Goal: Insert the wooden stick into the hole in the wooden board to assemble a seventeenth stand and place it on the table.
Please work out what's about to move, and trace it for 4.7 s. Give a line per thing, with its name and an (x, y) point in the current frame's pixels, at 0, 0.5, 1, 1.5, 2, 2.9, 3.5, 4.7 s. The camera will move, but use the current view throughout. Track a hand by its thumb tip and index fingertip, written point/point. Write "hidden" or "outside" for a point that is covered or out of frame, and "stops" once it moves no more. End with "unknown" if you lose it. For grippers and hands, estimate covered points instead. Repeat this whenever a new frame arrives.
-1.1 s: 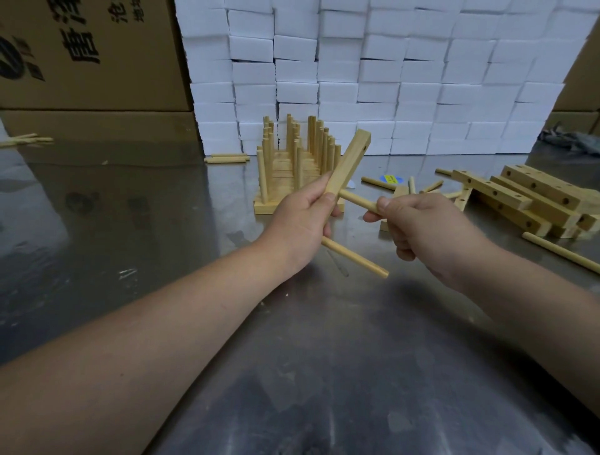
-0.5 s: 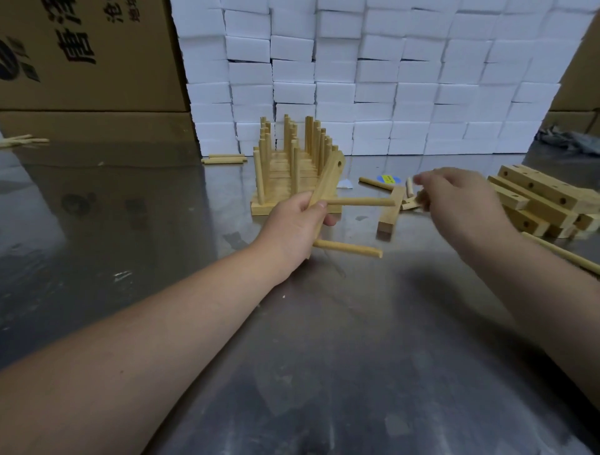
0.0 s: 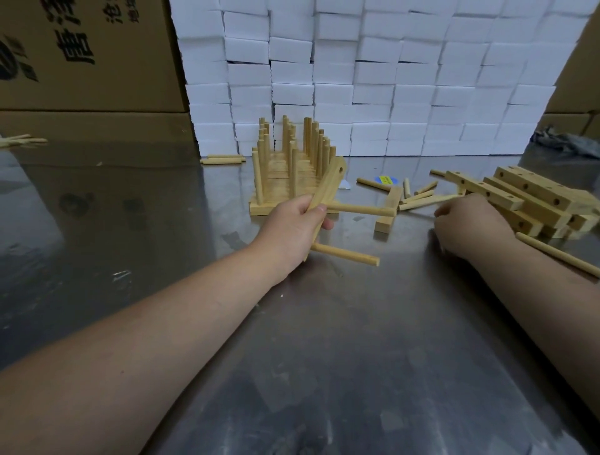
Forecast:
wooden board with holes: (319, 204) (320, 208) (321, 209) (322, 209) (325, 210) (327, 209) stops
round wooden stick: (362, 209) (362, 215) (363, 217) (363, 226) (367, 223) (368, 222) (372, 231) (372, 235)
round wooden stick: hidden hidden (438, 226) (420, 206) (383, 186) (382, 188) (385, 187) (385, 192)
left hand: (321, 201)/(335, 220) (324, 206)/(336, 220) (323, 207)/(337, 218) (326, 207)/(337, 197) (327, 209)/(337, 180) (331, 198)/(350, 195) (335, 200)/(341, 174) (336, 203)/(336, 176)
right hand: (445, 220)/(436, 214) (460, 231)/(469, 233) (457, 221)/(446, 204) (435, 214)/(436, 227) (403, 182)/(379, 175) (393, 188)/(378, 183) (391, 187)/(385, 190) (389, 183)/(378, 203)

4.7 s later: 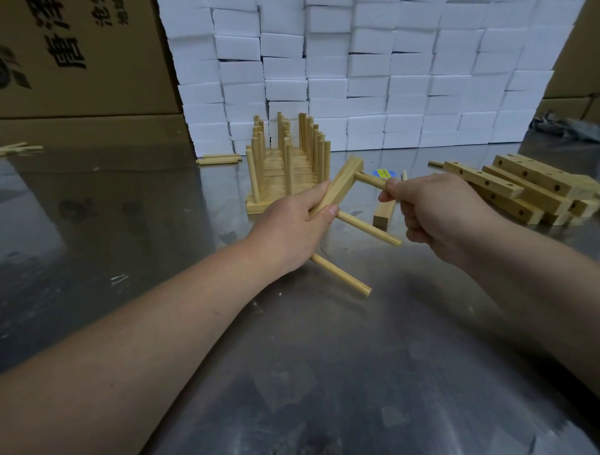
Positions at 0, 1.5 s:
wooden board with holes: (327, 206) (336, 237)
round wooden stick: (369, 229) (345, 203)
left hand: (332, 199)/(331, 171) (268, 209)/(285, 214)

